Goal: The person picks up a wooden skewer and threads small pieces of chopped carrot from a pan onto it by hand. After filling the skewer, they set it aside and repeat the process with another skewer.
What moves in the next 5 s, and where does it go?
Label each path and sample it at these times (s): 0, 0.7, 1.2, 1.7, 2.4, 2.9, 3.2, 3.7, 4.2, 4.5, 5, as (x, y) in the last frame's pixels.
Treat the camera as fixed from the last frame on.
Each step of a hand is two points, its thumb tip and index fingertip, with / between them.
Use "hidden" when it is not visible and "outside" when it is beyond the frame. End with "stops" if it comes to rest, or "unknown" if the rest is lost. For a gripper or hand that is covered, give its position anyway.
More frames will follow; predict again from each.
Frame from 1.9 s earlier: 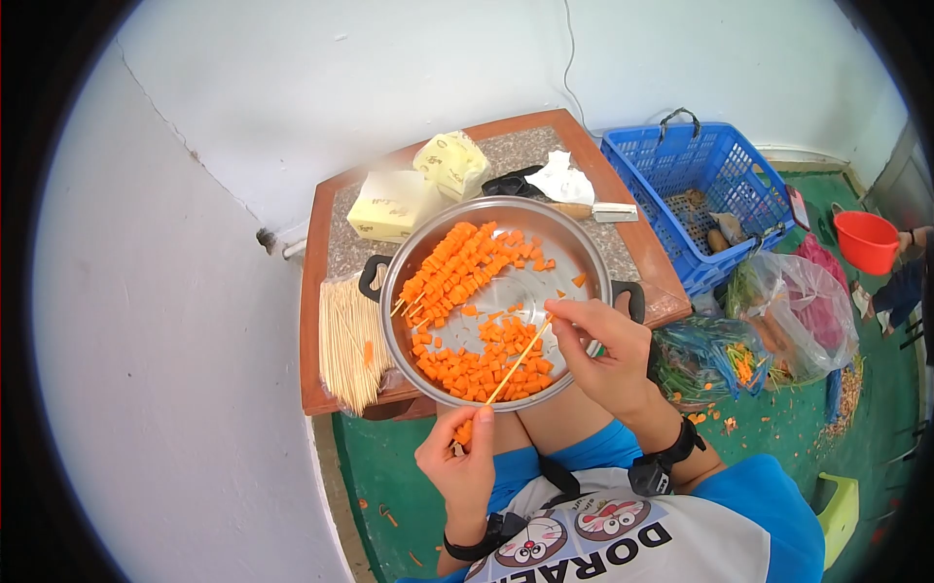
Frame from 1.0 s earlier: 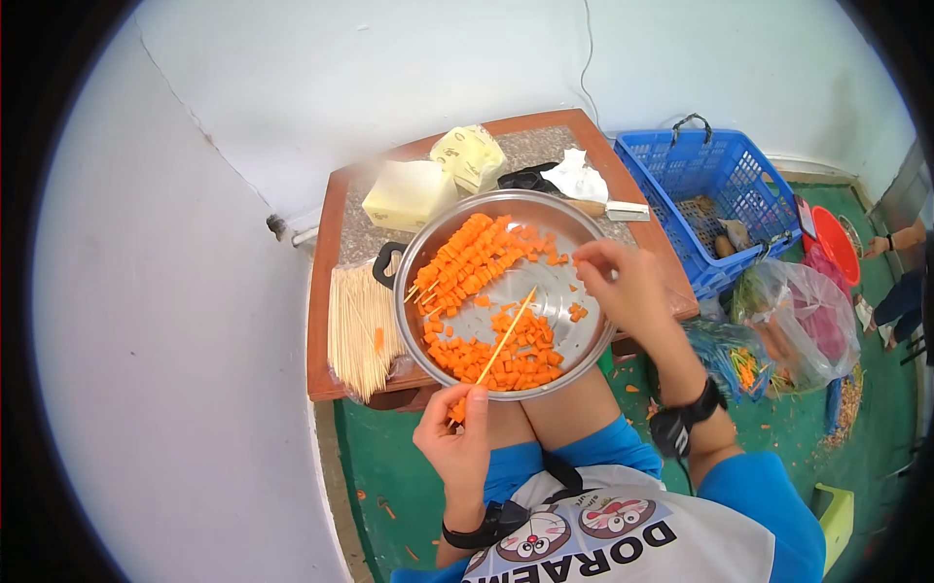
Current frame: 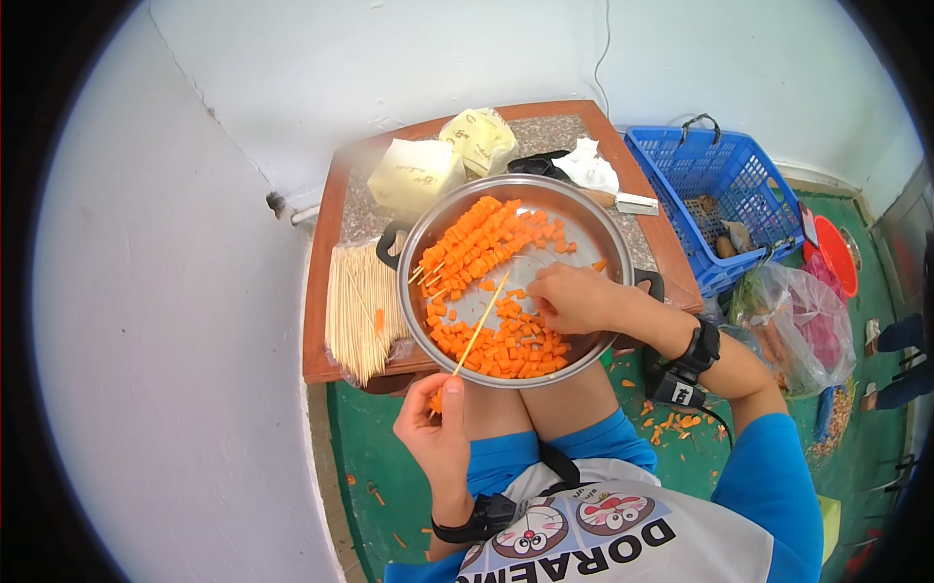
wooden skewer with carrot pieces: (470, 345) (473, 345) (506, 352) (524, 352) (530, 358) (532, 381) (531, 377) (537, 383) (551, 332) (529, 318) (422, 318)
small carrot piece: hidden hidden (581, 274) (590, 284) (598, 290) (606, 338) (612, 331) (613, 334) (535, 357) (506, 353) (423, 371)
left hand: (453, 382)/(453, 382) (460, 379)/(458, 381) (486, 381)/(481, 375) (501, 381)/(495, 375) (505, 386)/(501, 379) (504, 393)/(511, 396) (503, 392)/(509, 387) (509, 395)/(518, 392) (524, 365)/(515, 355) (511, 352)/(503, 344) (427, 368)/(431, 352)
right hand: (550, 315)/(550, 309) (551, 314)/(551, 307) (597, 273)/(573, 270) (606, 275)/(577, 282) (613, 287)/(585, 283) (615, 344)/(604, 325) (620, 340)/(613, 309) (619, 342)/(612, 324) (545, 376)/(528, 356) (538, 342)/(526, 342) (561, 248)/(556, 232)

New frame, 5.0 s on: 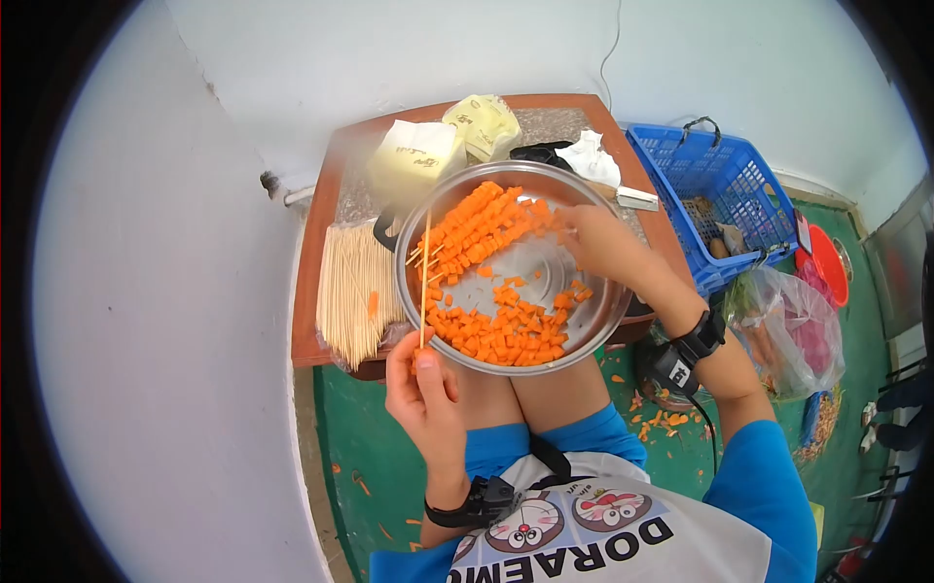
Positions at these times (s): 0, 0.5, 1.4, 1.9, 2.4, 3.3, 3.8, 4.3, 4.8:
wooden skewer with carrot pieces: (423, 299) (439, 309) (509, 338) (505, 331) (498, 328) (495, 330) (500, 331) (505, 332) (518, 333)
small carrot piece: hidden (564, 281) (584, 266) (600, 290) (605, 286) (594, 277) (579, 272) (584, 271) (591, 265)
left hand: (427, 351)/(430, 335) (425, 359)/(431, 344) (482, 365)/(479, 364) (481, 358)/(480, 359) stops
right hand: (563, 237)/(558, 221) (565, 286)/(561, 279) (602, 270)/(575, 260) (599, 241)/(580, 238) (598, 245)/(582, 237) (601, 268)/(574, 251) (598, 272)/(574, 253) (599, 274)/(586, 269) (597, 273)/(577, 255)

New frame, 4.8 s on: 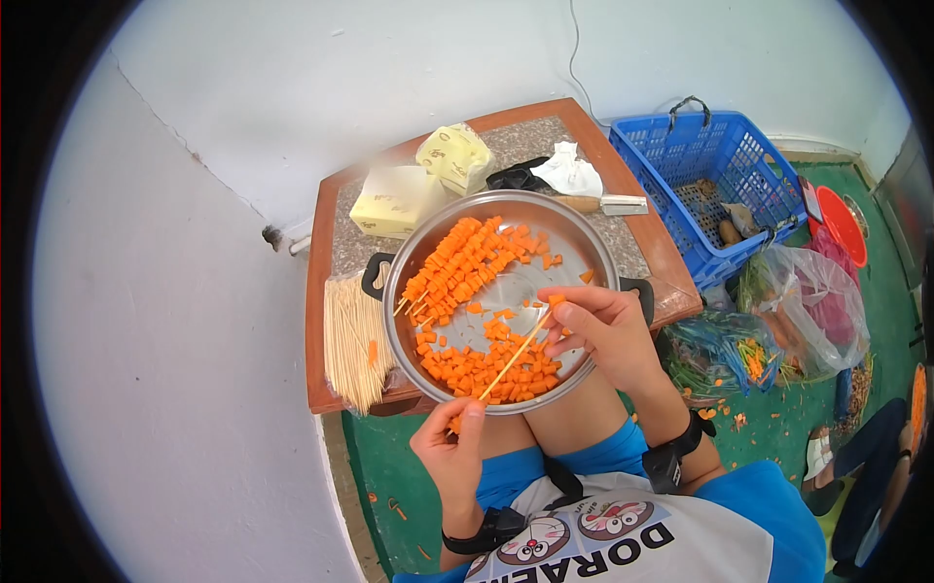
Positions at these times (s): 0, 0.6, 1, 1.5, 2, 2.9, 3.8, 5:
wooden skewer with carrot pieces: (499, 375) (499, 382) (502, 384) (508, 391) (514, 396) (509, 399) (514, 399) (523, 395)
small carrot piece: (558, 302) (554, 313) (561, 318) (569, 327) (575, 338) (576, 344) (584, 348) (589, 357)
left hand: (475, 405)/(474, 403) (476, 409)/(474, 406) (479, 411)/(478, 409) (482, 414)/(487, 412) (488, 412)/(496, 416) (484, 417)/(483, 409) (497, 412)/(486, 403) (485, 420)/(481, 416)
right hand: (564, 311)/(544, 293) (570, 315)/(542, 305) (575, 318)/(546, 306) (581, 331)/(560, 309) (587, 345)/(567, 319) (586, 356)/(569, 331) (594, 356)/(577, 329) (583, 376)/(559, 346)

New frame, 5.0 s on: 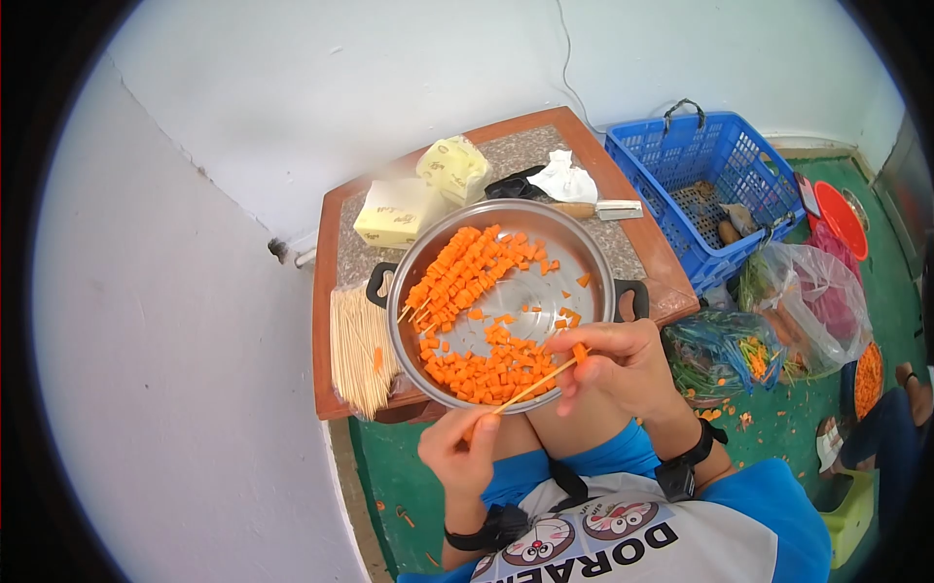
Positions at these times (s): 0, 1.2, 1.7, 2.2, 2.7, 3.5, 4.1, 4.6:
wooden skewer with carrot pieces: (521, 394) (528, 391) (541, 373) (554, 360) (557, 369) (448, 370) (437, 369) (492, 385)
small carrot piece: (579, 353) (564, 360) (511, 405) (539, 369) (525, 399) (451, 404) (439, 408) hidden
left hand: (484, 418)/(481, 414) (498, 407)/(505, 405) (492, 394)/(519, 391) (499, 415)/(515, 420) (507, 421)/(525, 434) (441, 409)/(464, 392) (433, 413)/(443, 392) (473, 409)/(474, 398)
right hand: (574, 371)/(551, 343) (556, 377)/(533, 354) (530, 397)/(509, 370) (546, 380)/(526, 353) (540, 398)/(525, 387) (551, 312)/(549, 304) (549, 340)/(552, 335) (550, 300)/(531, 300)

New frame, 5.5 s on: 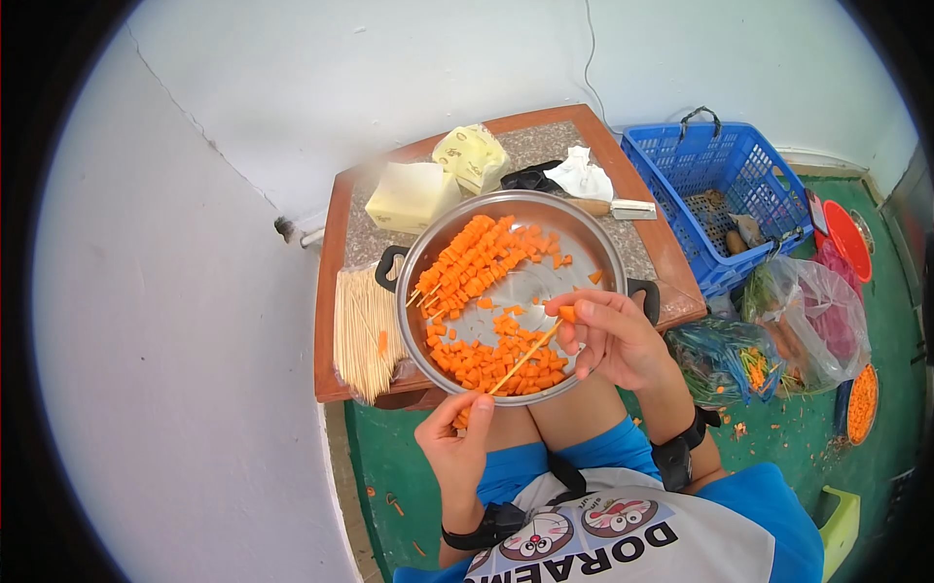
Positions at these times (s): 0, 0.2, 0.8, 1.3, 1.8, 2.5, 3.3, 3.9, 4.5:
wooden skewer with carrot pieces: (506, 377) (508, 375) (509, 378) (508, 380) (507, 383) (517, 395) (522, 405) (514, 400) (512, 378)
small carrot piece: (568, 313) (568, 314) (565, 315) (564, 315) (561, 331) (583, 346) (580, 372) (572, 367) (576, 333)
right hand: (586, 300)/(551, 305) (586, 303)/(549, 309) (586, 304)/(546, 310) (585, 304)/(544, 309) (572, 330)/(553, 307) (589, 355)/(569, 329) (584, 386)/(571, 354) (574, 374)/(563, 345) (577, 354)/(558, 330)

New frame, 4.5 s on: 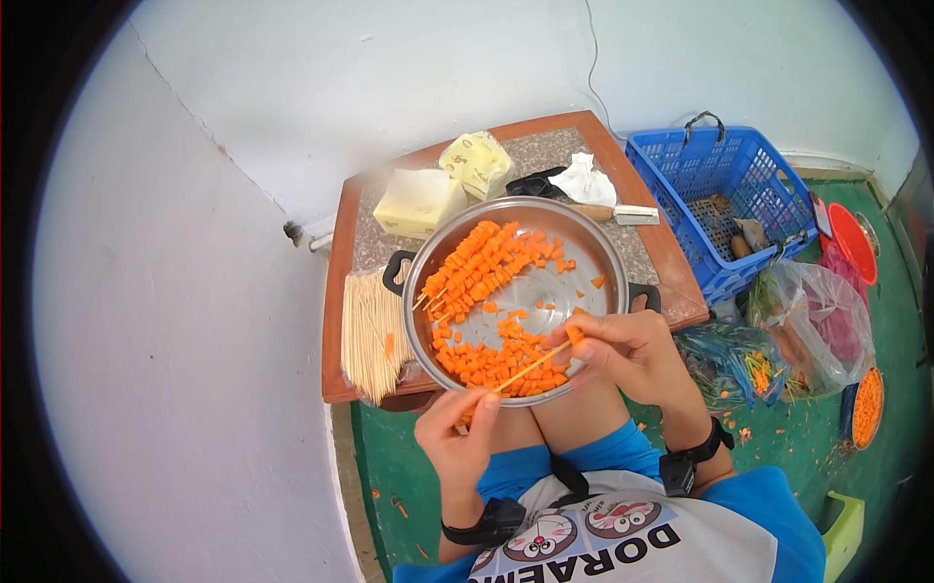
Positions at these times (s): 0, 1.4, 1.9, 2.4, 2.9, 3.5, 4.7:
wooden skewer with carrot pieces: (514, 379) (534, 397) (535, 388) (542, 374) (551, 364) (567, 392) (449, 394)
small carrot piece: (575, 335) (540, 391) (516, 400) (509, 405) (540, 373) (530, 410) hidden
left hand: (496, 397)/(494, 398) (505, 407)/(516, 419) (503, 403)/(517, 413) (499, 401)/(523, 393) (493, 408)/(516, 433) (514, 417)/(536, 417) (434, 407)/(453, 409)
right hand: (575, 355)/(557, 332) (549, 400)/(531, 381) (528, 412)/(515, 397) (532, 396)/(520, 371) (544, 384)/(526, 367) (542, 413)/(518, 392) (543, 331)/(544, 327)

